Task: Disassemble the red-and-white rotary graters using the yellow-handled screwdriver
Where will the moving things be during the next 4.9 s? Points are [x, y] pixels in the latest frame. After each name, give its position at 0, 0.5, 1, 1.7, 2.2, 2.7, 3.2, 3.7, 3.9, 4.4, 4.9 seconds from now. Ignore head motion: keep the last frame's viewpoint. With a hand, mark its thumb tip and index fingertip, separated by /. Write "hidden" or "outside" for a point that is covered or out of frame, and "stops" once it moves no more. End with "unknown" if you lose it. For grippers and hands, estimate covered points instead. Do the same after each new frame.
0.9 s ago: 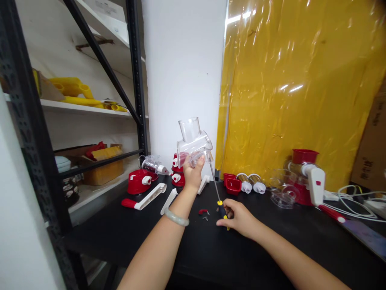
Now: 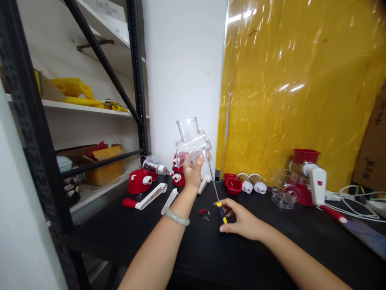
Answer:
yellow-and-black screwdriver: [219, 204] [217, 204] [218, 205] [232, 200] [247, 203] [245, 205] [251, 208] stops
clear plastic grater housing: [192, 143] [191, 143] [191, 144] [188, 146] [204, 165] [206, 165] [202, 166] [199, 166] [201, 166] [206, 166] [204, 167]
left hand: [202, 155]/[198, 152] [200, 155]/[197, 152] [200, 155]/[197, 152] [196, 154]/[194, 153] [207, 171]/[209, 175] [210, 172]/[212, 174] [208, 172]/[207, 171] [207, 174]/[205, 171] [205, 173]/[208, 171] [207, 174]/[211, 172] [210, 174]/[210, 173]
right hand: [219, 228]/[216, 207] [219, 225]/[214, 205] [216, 228]/[213, 213] [236, 212]/[233, 208] [251, 208]/[251, 201] [246, 210]/[243, 200] [206, 191]/[216, 170] [204, 189]/[217, 170] [204, 189]/[217, 169] [205, 187]/[225, 166] [210, 184]/[223, 165]

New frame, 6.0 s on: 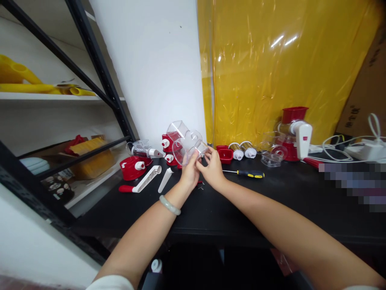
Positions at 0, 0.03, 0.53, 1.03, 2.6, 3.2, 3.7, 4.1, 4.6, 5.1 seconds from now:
clear plastic grater housing: [186, 143] [186, 142] [191, 142] [185, 143] [101, 130] [158, 147] [175, 155] [198, 147] [206, 145] [232, 117]
clear round base plate: hidden hidden hidden hidden [194, 171] [172, 188] [172, 192] stops
white crank handle with red grip: hidden hidden hidden hidden [190, 165] [190, 165] [190, 165] [190, 165] [201, 170] [210, 175]
left hand: [197, 151]/[195, 147] [198, 151]/[196, 147] [203, 154]/[194, 149] [198, 151]/[196, 147] [127, 147]/[116, 143] [152, 154]/[143, 149] [172, 154]/[163, 149] [186, 137]/[183, 130] [202, 162]/[199, 159] [204, 184]/[214, 172]
right hand: [195, 162]/[205, 146] [195, 162]/[205, 147] [196, 164]/[205, 148] [194, 162]/[203, 151] [189, 178]/[197, 164] [170, 198]/[175, 180] [190, 166]/[193, 159] [199, 158]/[204, 126] [206, 142]/[216, 133] [233, 113]/[245, 109]

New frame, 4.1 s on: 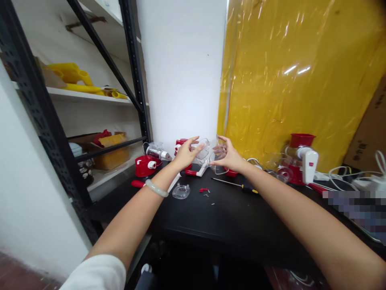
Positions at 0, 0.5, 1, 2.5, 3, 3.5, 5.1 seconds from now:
clear plastic grater housing: [210, 155] [216, 155] [244, 133] [202, 159] [204, 157] [202, 155] [197, 156]
white crank handle with red grip: [201, 170] [210, 176] [218, 183] [229, 208] stops
left hand: [202, 145]/[199, 138] [209, 170]/[206, 167] [212, 190]/[222, 180] [207, 165]/[193, 150] [212, 160]/[199, 147] [211, 158]/[197, 147] [199, 164]/[192, 148]
right hand: [210, 165]/[217, 137] [217, 152]/[227, 145] [246, 130]/[257, 129] [255, 149]/[258, 142] [269, 151]/[270, 147] unknown

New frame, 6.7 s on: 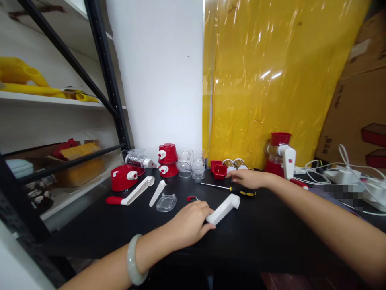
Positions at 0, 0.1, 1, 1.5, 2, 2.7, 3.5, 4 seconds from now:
white crank handle with red grip: [220, 212] [218, 207] [195, 186] [193, 185] [191, 186] [197, 187] [202, 180] [183, 170]
left hand: [214, 228]/[215, 219] [211, 218]/[214, 212] [184, 187]/[187, 185] [183, 188]/[187, 185] [189, 181]/[191, 182] [191, 192]/[190, 190] [200, 184]/[202, 176] [189, 170]/[185, 167]
right hand: [233, 180]/[225, 179] [235, 176]/[226, 174] [210, 195]/[207, 183] [207, 201]/[202, 196] [197, 193]/[193, 192] [207, 190]/[201, 185] [208, 181]/[201, 176] [218, 183]/[221, 181]

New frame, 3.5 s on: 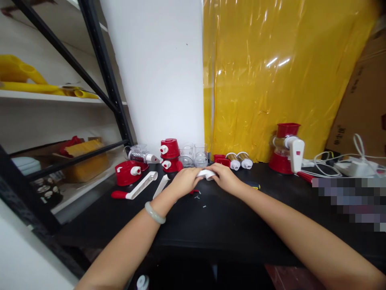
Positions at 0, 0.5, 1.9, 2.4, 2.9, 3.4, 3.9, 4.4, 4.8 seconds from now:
yellow-and-black screwdriver: [254, 186] [233, 182] [233, 170] [231, 170] [231, 171] [231, 168] [232, 170] [233, 164] [231, 164]
white crank handle with red grip: [204, 174] [185, 164] [179, 171] stops
left hand: [202, 178]/[204, 170] [190, 164]/[186, 161] [185, 162]/[182, 159] [186, 164]/[183, 160] [185, 167]/[184, 159] [185, 167]/[184, 160] stops
right hand: [210, 175]/[203, 170] [220, 177]/[223, 175] [240, 176]/[238, 170] [240, 176]/[236, 170] [236, 178]/[236, 172] [239, 170]/[241, 164] [243, 162]/[244, 172] [251, 162]/[249, 159] [249, 161]/[248, 162]

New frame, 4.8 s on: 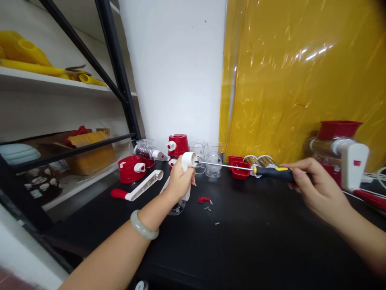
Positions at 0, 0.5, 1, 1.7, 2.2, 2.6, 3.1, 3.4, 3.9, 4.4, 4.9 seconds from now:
right hand: [290, 169]/[285, 169] [295, 164]/[276, 169] [286, 175]/[302, 158] [291, 174]/[300, 157] [288, 174]/[295, 163] [291, 165]/[278, 169] [300, 166]/[292, 157] [292, 170]/[289, 164] [301, 161]/[282, 172] [306, 159]/[284, 160] [290, 171]/[292, 156]

